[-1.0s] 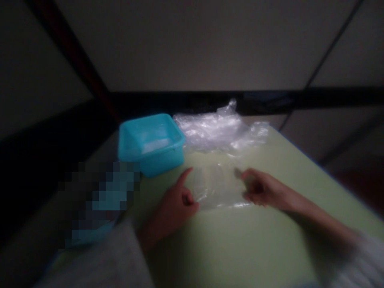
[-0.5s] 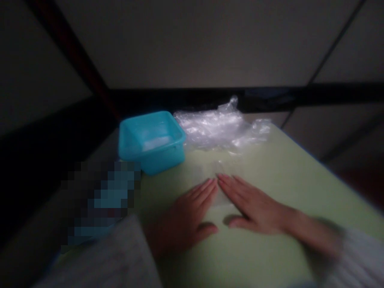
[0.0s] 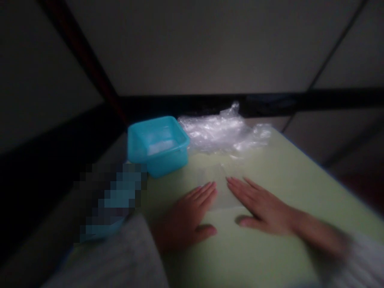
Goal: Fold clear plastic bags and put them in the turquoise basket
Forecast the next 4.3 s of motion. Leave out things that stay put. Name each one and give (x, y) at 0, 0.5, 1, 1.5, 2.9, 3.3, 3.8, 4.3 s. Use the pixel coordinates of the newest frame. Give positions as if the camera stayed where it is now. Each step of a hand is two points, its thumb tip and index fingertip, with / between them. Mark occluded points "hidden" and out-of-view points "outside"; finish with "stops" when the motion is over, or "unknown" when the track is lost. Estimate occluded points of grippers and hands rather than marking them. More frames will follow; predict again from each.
clear plastic bag: (220, 188) (224, 188) (225, 184) (225, 214) (218, 201) stops
left hand: (214, 229)/(218, 192) (205, 212)/(213, 202) (201, 199)/(209, 196) (200, 186)/(195, 196) (195, 191)/(200, 184) (195, 190)/(200, 186) stops
right hand: (241, 224)/(230, 185) (251, 205)/(252, 208) (253, 195)/(245, 193) (248, 182)/(252, 188) (237, 213)/(226, 175) unknown

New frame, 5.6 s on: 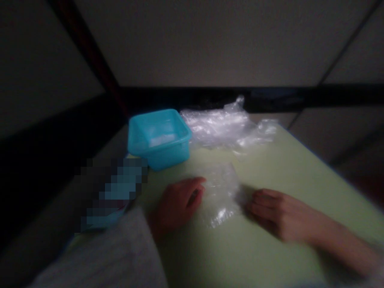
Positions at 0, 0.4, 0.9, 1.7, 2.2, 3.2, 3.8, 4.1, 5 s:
clear plastic bag: (220, 194) (220, 194) (220, 193) (217, 192) (217, 179) (212, 174) (216, 176) (217, 188) (214, 181)
left hand: (200, 190)/(206, 184) (201, 190)/(207, 184) (201, 191)/(207, 185) (196, 183)/(198, 176) (192, 181)/(194, 175) (189, 178)/(189, 169) (192, 185)/(197, 183) (194, 186)/(199, 186) (226, 236)/(236, 200)
right hand: (254, 221)/(249, 222) (253, 218)/(253, 222) (254, 216)/(254, 219) (247, 200)/(237, 195) (242, 182)/(246, 185) (237, 171)/(236, 164) (239, 174)/(237, 175) (243, 192)/(243, 195) (256, 209)/(240, 204)

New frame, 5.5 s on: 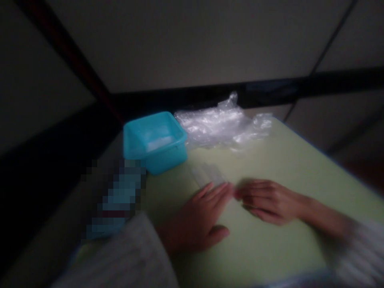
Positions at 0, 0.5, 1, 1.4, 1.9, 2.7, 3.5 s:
clear plastic bag: (212, 181) (217, 189) (215, 182) (213, 183) (213, 182) (216, 182) (216, 183)
left hand: (227, 236)/(234, 194) (215, 205)/(218, 176) (220, 235)/(225, 194) (225, 261)/(232, 204) (225, 259)/(233, 205) (222, 239)/(228, 209) (221, 236)/(228, 208)
right hand: (253, 214)/(242, 210) (252, 211)/(242, 211) (249, 208)/(240, 207) (247, 203)/(237, 201) (241, 201)/(233, 198) (244, 197)/(244, 198) (242, 198)/(245, 202)

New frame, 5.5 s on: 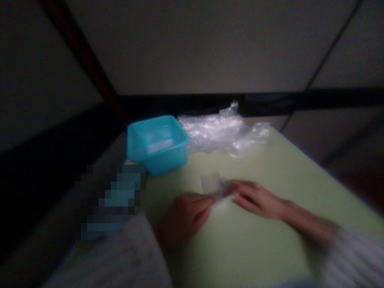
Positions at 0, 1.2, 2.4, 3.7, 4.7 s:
clear plastic bag: (217, 189) (209, 186) (214, 188) (215, 185) (220, 193)
left hand: (211, 208)/(216, 209) (207, 189)/(201, 175) (223, 212)/(215, 183) (206, 209)/(209, 184) (208, 196)/(207, 205)
right hand: (235, 200)/(230, 201) (214, 209)/(210, 179) (215, 212)/(212, 178) (227, 194)/(226, 198) (226, 181)/(229, 177)

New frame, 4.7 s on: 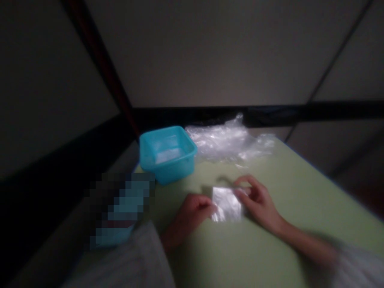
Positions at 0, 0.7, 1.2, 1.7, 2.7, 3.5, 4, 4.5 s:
clear plastic bag: (227, 204) (227, 214) (221, 206) (223, 199) (234, 201) (238, 193) (230, 132) (199, 163)
turquoise plastic basket: (167, 154) (167, 154) (167, 154) (167, 154) (169, 153) (170, 150) (200, 163) (204, 165)
left hand: (215, 207)/(214, 216) (218, 200)/(211, 215) (211, 193)/(209, 206) (218, 207)/(218, 214) (192, 178)/(188, 167) (199, 189)/(188, 166) (214, 229)/(212, 196) (215, 237)/(216, 197)
right hand: (234, 192)/(236, 188) (233, 194)/(236, 193) (227, 206)/(225, 199) (229, 201)/(229, 192) (241, 203)/(238, 194) (245, 191)/(242, 185) (235, 133)/(235, 125) (203, 161)/(190, 155)

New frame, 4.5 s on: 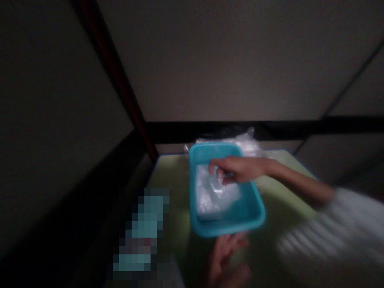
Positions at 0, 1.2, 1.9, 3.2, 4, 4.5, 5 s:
turquoise plastic basket: (225, 190) (227, 193) (229, 194) (184, 166) stops
clear plastic bag: hidden hidden hidden (255, 167) (248, 203) (247, 254) (252, 237)
left hand: (247, 279)/(238, 224) (239, 280)/(224, 229) (239, 278)/(229, 227) (206, 188)/(201, 178) (219, 206)/(215, 198) (234, 234)/(225, 197) (231, 217)/(221, 193)

